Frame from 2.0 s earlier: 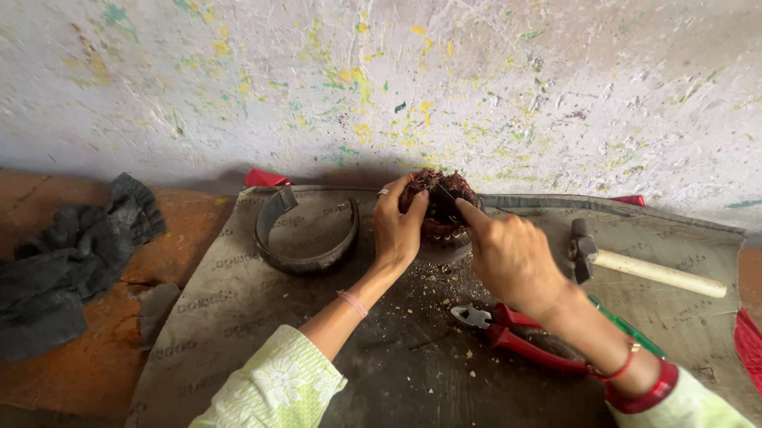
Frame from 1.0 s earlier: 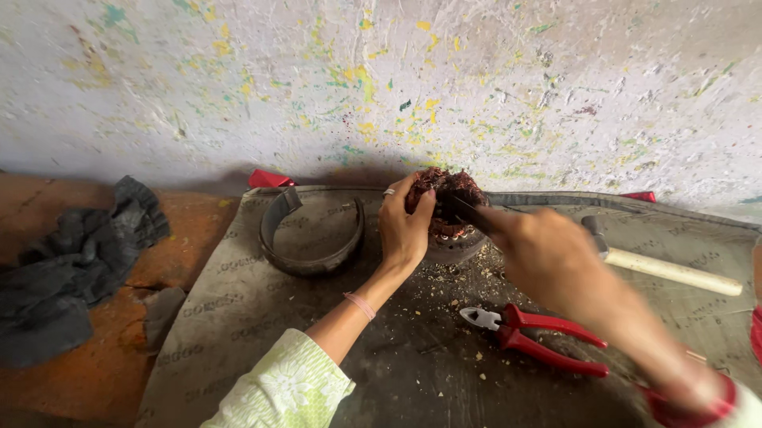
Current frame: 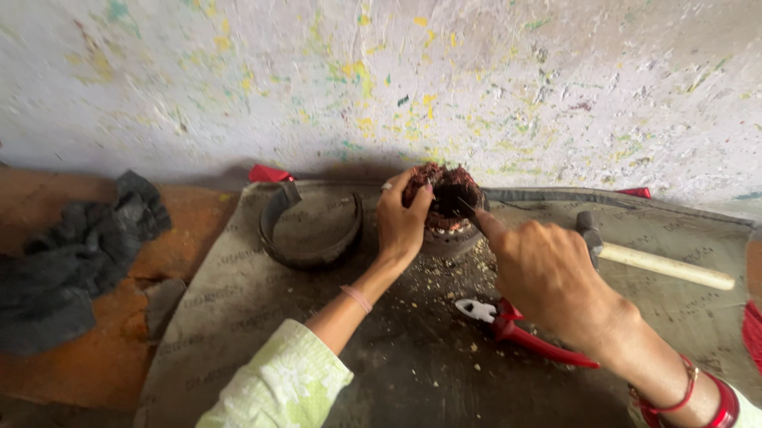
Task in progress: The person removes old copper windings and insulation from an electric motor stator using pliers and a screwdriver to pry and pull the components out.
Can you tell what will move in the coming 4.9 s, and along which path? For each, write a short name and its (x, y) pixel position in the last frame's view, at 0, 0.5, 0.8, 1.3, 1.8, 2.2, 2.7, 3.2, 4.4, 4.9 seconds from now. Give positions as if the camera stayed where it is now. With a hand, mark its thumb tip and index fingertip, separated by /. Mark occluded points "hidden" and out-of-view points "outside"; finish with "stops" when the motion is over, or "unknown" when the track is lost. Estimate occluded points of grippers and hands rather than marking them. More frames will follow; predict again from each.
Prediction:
dark flat metal blade: (467, 209) (471, 213) (460, 208) (457, 198) (450, 190) (450, 192) (463, 210) (456, 206) (453, 197) (457, 205)
right hand: (518, 261)/(482, 201) (498, 225)/(476, 199) (509, 258)/(480, 204) (502, 241)/(471, 189) (503, 243)/(468, 190) (499, 247)/(469, 190) (516, 248)/(480, 204) (485, 226)/(464, 192) (483, 228)/(465, 189) (495, 234)/(472, 198)

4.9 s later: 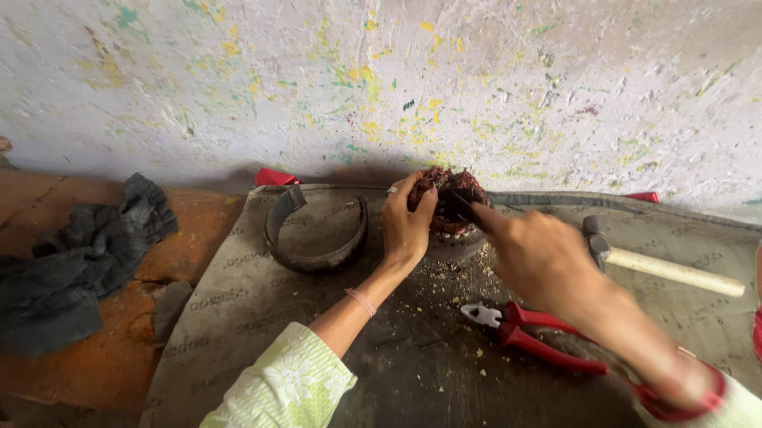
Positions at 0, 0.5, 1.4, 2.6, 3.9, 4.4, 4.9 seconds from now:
dark flat metal blade: (463, 206) (475, 217) (463, 207) (458, 201) (458, 199) (470, 212) (478, 219)
right hand: (500, 235)/(478, 199) (519, 240)/(485, 208) (510, 244)/(475, 196) (498, 235)/(466, 192) (498, 238)/(475, 191) (525, 262)/(486, 208) (513, 242)/(484, 210)

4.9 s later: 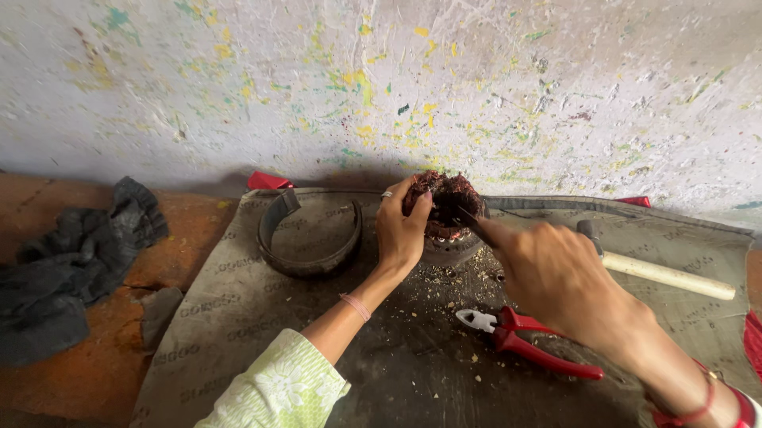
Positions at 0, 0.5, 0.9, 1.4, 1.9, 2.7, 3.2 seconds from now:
dark flat metal blade: (473, 224) (449, 201) (452, 203) (462, 214) (476, 227) (468, 222) (481, 235)
right hand: (507, 245)/(479, 214) (486, 235)/(464, 191) (480, 234)/(468, 189) (502, 248)/(475, 203) (508, 253)/(480, 214) (496, 255)/(477, 205) (505, 272)/(515, 271)

